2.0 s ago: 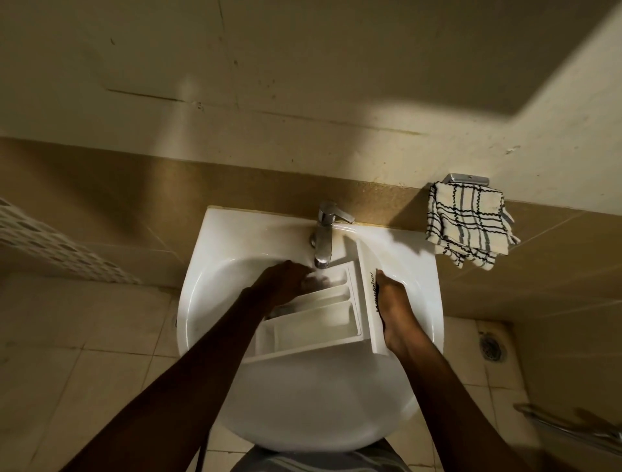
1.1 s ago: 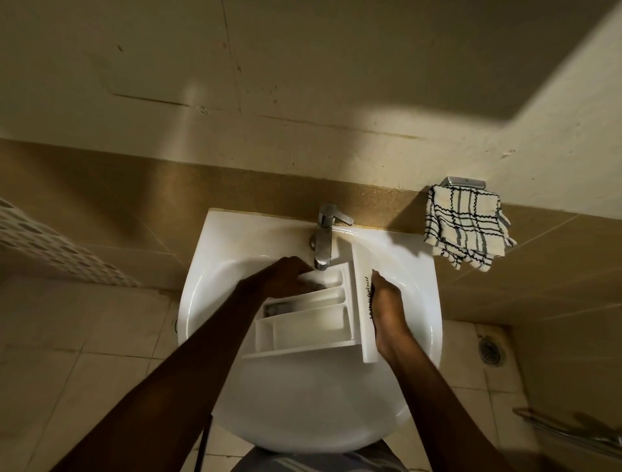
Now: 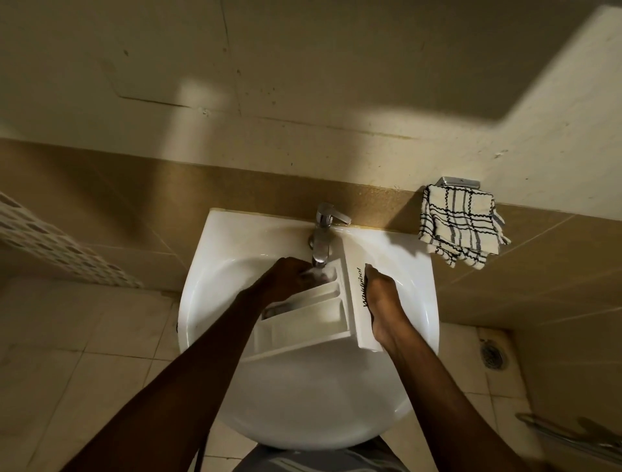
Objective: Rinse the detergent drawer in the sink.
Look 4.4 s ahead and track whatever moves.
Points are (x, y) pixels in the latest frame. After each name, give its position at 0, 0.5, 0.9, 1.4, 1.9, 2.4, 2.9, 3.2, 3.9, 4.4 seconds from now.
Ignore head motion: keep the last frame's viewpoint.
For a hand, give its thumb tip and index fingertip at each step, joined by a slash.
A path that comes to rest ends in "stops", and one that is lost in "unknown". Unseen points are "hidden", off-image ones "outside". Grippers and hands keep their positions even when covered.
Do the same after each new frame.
white plastic detergent drawer: (311, 308) (319, 304) (318, 305) (325, 305) (317, 303) (306, 292) stops
left hand: (325, 278)/(318, 284) (321, 283)/(315, 275) (322, 282)/(316, 277) (317, 286)/(308, 278) (312, 284)/(307, 269) (325, 269)/(319, 267) (324, 273)/(319, 267) (301, 286)/(298, 274) (319, 277)/(314, 267) (308, 282)/(305, 272)
right hand: (369, 266)/(350, 276) (377, 266)/(358, 274) (375, 267)/(358, 274) (385, 273)/(367, 277) (376, 270)/(358, 275) (357, 252)/(343, 261) stops

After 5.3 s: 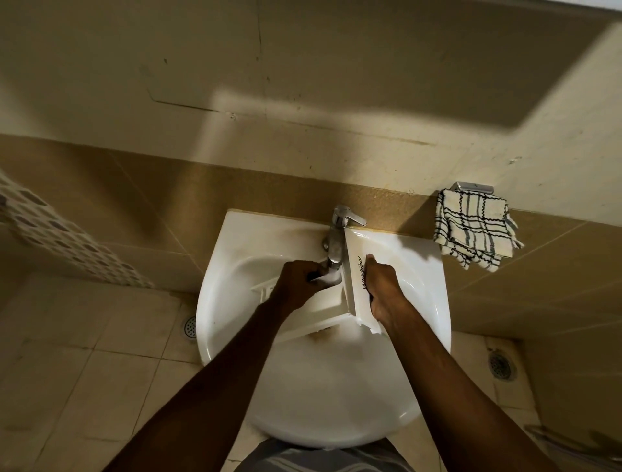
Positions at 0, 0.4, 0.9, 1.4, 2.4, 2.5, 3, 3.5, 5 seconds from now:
white plastic detergent drawer: (318, 296) (327, 297) (344, 302) (337, 302) (332, 296) (324, 294) (317, 295) (319, 294) (364, 317)
left hand: (330, 282)/(323, 272) (333, 276)/(323, 273) (345, 279)/(326, 289) (336, 279)/(319, 284) (324, 277)/(316, 268) (330, 283)/(319, 274) (321, 286)/(316, 277) (327, 282)/(321, 273) (356, 281)/(357, 257)
right hand: (369, 255)/(357, 266) (388, 264)/(370, 274) (405, 264)/(385, 274) (398, 265)/(378, 275) (386, 261)/(370, 272) (376, 256)/(361, 268) (369, 255)/(356, 265) (371, 254)/(359, 264) (408, 268)/(393, 300)

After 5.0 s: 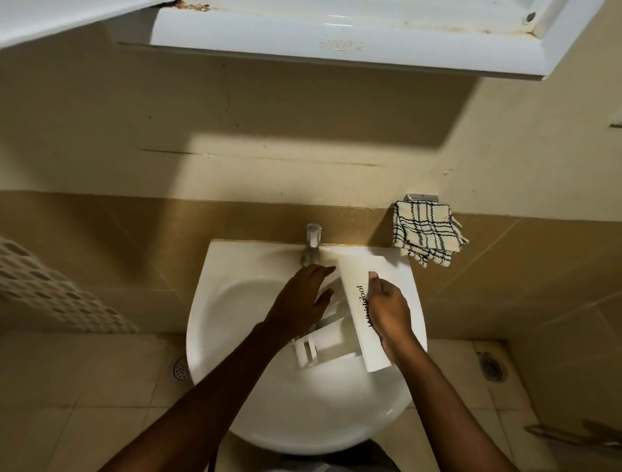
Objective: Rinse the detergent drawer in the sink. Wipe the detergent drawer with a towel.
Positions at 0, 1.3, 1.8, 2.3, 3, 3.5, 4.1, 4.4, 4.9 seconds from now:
white plastic detergent drawer: (342, 319) (333, 341) (325, 324) (317, 318) (289, 326) (281, 330) (288, 339) (281, 341) (297, 330)
black and white checked towel: (427, 232) (427, 232) (427, 232) (427, 225) (389, 293) (390, 297) (382, 306) (384, 313) (371, 317)
left hand: (333, 289)/(332, 267) (337, 342)/(327, 341) (349, 313)/(325, 332) (339, 304)/(319, 324) (310, 310)/(289, 333) (300, 311)/(282, 338) (306, 321)/(287, 346) (297, 320)/(278, 349) (242, 294)/(253, 316)
right hand: (374, 271)/(366, 301) (375, 312)/(369, 321) (400, 265)/(398, 274) (406, 251)/(403, 216) (412, 276)/(389, 268) (385, 293)/(378, 283) (394, 324)/(380, 293) (404, 332)/(384, 299) (373, 326)/(364, 305)

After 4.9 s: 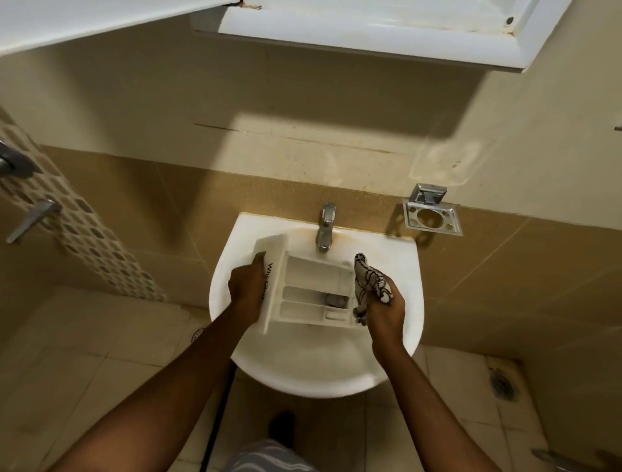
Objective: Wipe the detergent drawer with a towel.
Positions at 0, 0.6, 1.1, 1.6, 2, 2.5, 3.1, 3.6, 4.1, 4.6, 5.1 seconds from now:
white plastic detergent drawer: (304, 290) (321, 298) (320, 298) (323, 298) (322, 299) (320, 297) (321, 299) (325, 301) (327, 297) (329, 301) (331, 302)
black and white checked towel: (370, 284) (317, 285) (335, 294) (312, 272) (320, 279) (366, 277) (371, 288) (330, 280) (299, 272) (313, 292) (311, 303)
left hand: (261, 252)/(268, 272) (287, 257)/(294, 280) (283, 260)/(285, 285) (283, 261)/(286, 285) (282, 261)/(288, 286) (283, 261)/(285, 285) (284, 259)/(290, 289) (284, 262)/(294, 286) (283, 264)/(295, 279) (285, 265)/(294, 289) (286, 264)/(296, 288)
right hand: (372, 293)/(365, 274) (323, 316)/(312, 279) (332, 299)/(334, 291) (312, 264)/(302, 271) (338, 271)/(328, 266) (364, 278)/(363, 272) (368, 288)/(373, 278) (326, 289)/(331, 264) (291, 281)/(299, 256) (309, 302)/(301, 284) (314, 337)/(292, 302)

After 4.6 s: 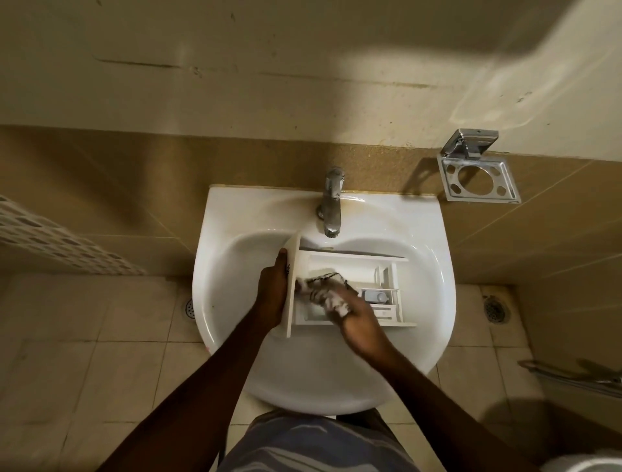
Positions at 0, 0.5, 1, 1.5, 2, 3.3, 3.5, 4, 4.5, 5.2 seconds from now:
black and white checked towel: (328, 293) (324, 303) (321, 278) (383, 294) (340, 300) (342, 300) (332, 320) (346, 312) (345, 316) (377, 306)
right hand: (323, 305)/(311, 285) (333, 343)/(300, 303) (308, 301)/(306, 260) (381, 310)/(380, 285) (334, 319)/(338, 297) (336, 305)/(331, 290) (331, 351)/(321, 312) (328, 319)/(335, 311) (326, 327)/(329, 312) (367, 318)/(370, 289)

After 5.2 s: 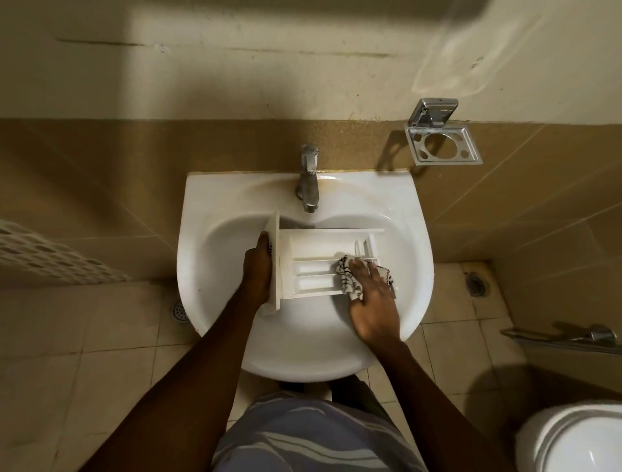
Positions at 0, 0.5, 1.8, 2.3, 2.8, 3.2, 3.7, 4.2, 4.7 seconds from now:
white plastic detergent drawer: (324, 263) (329, 268) (302, 262) (302, 269) (306, 275) stops
black and white checked towel: (360, 275) (318, 226) (362, 251) (350, 251) (313, 274) (301, 271) (303, 266) (315, 256) (329, 258)
left hand: (266, 233)/(281, 246) (274, 216)/(292, 237) (240, 236)/(250, 253) (254, 245)/(257, 254) (262, 252)/(270, 258) (261, 252)/(270, 258) (258, 250)/(267, 260) (263, 248)/(267, 267) (264, 248)/(270, 265)
right hand: (350, 286)/(351, 261) (307, 246)/(301, 211) (354, 278)/(366, 242) (353, 261)/(345, 233) (305, 298)/(301, 257) (288, 294)/(288, 256) (288, 284)/(290, 253) (310, 258)/(317, 252) (321, 270)/(325, 247)

